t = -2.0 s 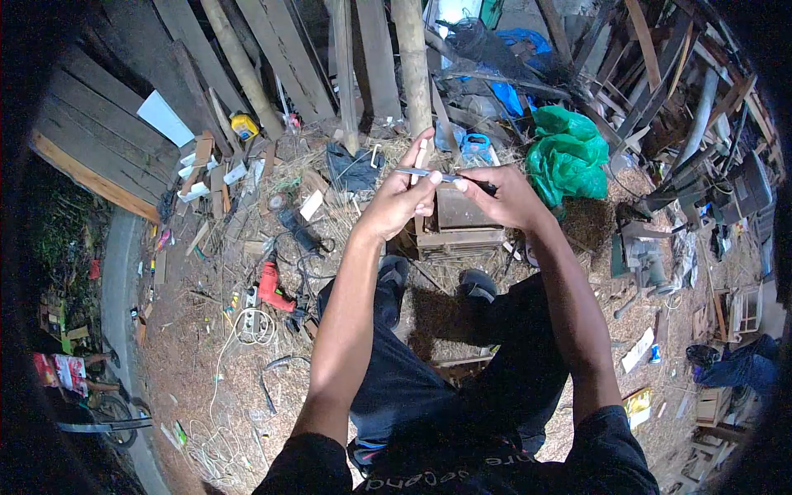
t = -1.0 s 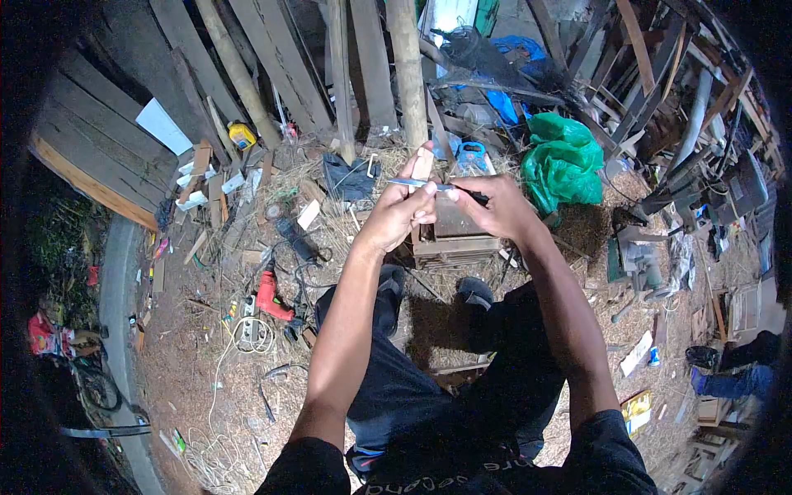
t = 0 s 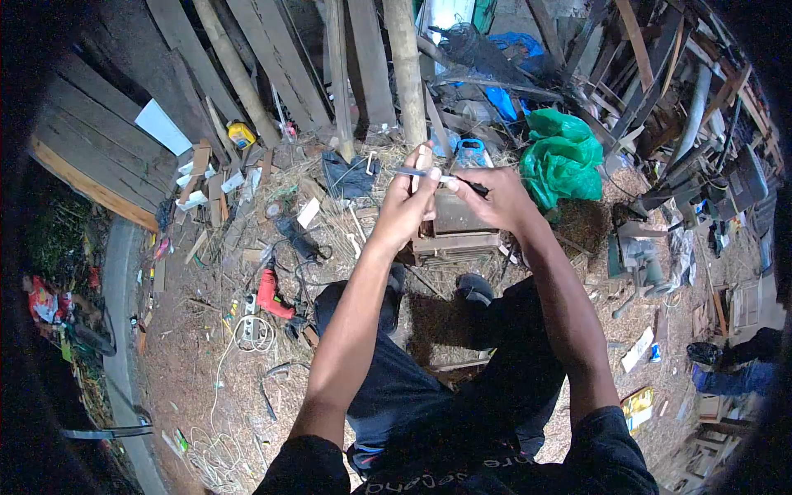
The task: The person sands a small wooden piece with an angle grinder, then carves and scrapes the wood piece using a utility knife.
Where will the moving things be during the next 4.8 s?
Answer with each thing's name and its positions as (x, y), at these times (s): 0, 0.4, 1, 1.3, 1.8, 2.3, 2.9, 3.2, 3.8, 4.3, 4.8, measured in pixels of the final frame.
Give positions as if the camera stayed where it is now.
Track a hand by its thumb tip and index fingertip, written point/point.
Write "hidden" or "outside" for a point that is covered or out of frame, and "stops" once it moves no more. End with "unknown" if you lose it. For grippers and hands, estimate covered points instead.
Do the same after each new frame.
left hand: (436, 171)/(431, 144) (437, 179)/(430, 144) (435, 168)/(430, 149) (417, 168)/(432, 167) (413, 179)/(410, 147) (417, 167)/(407, 149) (412, 162)/(406, 152) (403, 156)/(419, 168) (419, 169)/(415, 144) (416, 165)/(415, 142) (402, 156)/(407, 141)

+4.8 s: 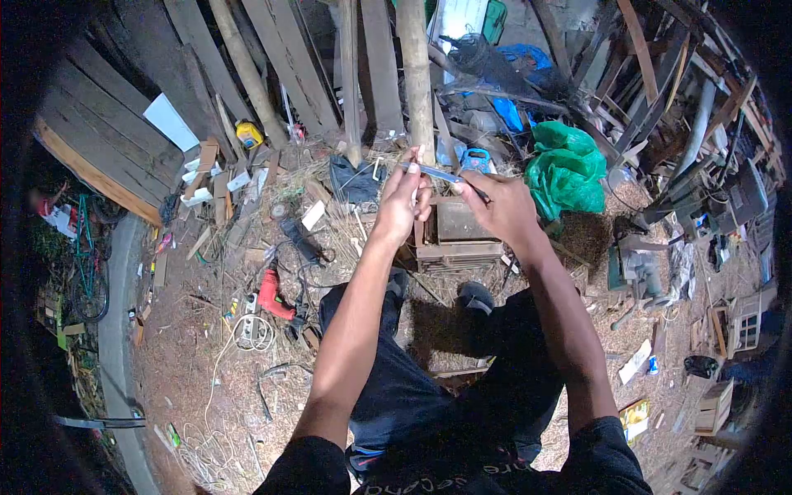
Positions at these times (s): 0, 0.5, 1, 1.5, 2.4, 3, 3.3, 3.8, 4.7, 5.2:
black-handled knife: (448, 177) (439, 178) (445, 178) (445, 186) (444, 186) (438, 191) (438, 185) (436, 188) (442, 188) (444, 177)
small thin wooden piece: (415, 174) (409, 173) (429, 188) (424, 183) (422, 185) (440, 182) (442, 178) (441, 176) (446, 184) (438, 188)
left hand: (414, 162)/(418, 148) (397, 154)/(414, 151) (406, 162)/(444, 183) (391, 155)/(434, 159) (414, 172)/(424, 171) (429, 167)/(439, 159) stops
right hand: (462, 191)/(465, 176) (450, 189)/(453, 180) (453, 189)/(453, 184) (458, 198)/(456, 189) (454, 200)/(465, 205) (453, 196)/(461, 199) (453, 188)/(460, 189) (446, 190)/(454, 185) (459, 171)/(465, 183) (447, 193)/(448, 190)

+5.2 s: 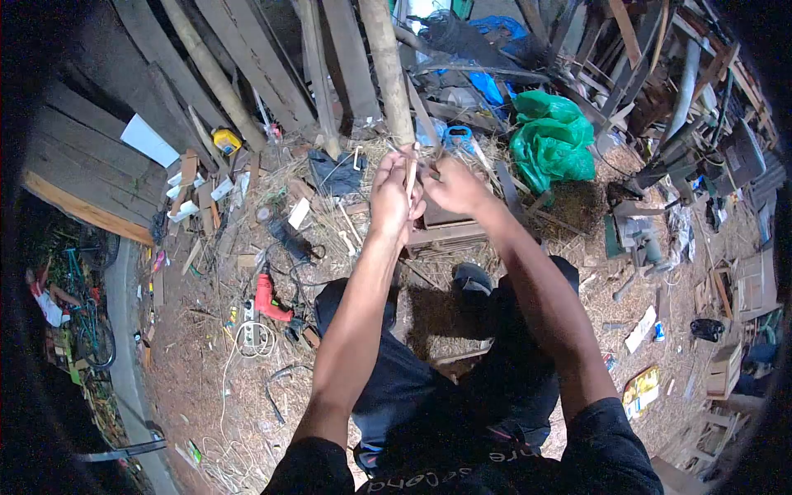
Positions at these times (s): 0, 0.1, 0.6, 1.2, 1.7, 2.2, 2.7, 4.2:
black-handled knife: (418, 162) (429, 163) (414, 176) (414, 182) (423, 174) (443, 181) (443, 150) (421, 177)
left hand: (400, 160)/(412, 148) (393, 156)/(405, 142) (392, 151)/(404, 139) (402, 148)/(415, 149) (407, 153)/(417, 154) (408, 162)/(416, 160) (404, 151)/(410, 151) (415, 158)/(428, 153)
right hand: (423, 178)/(424, 175) (424, 178)/(429, 179) (432, 186)/(441, 181) (431, 189)/(444, 188) (447, 179)/(454, 175) (438, 189)/(449, 191) (424, 169)/(423, 151) (439, 183)/(444, 179)

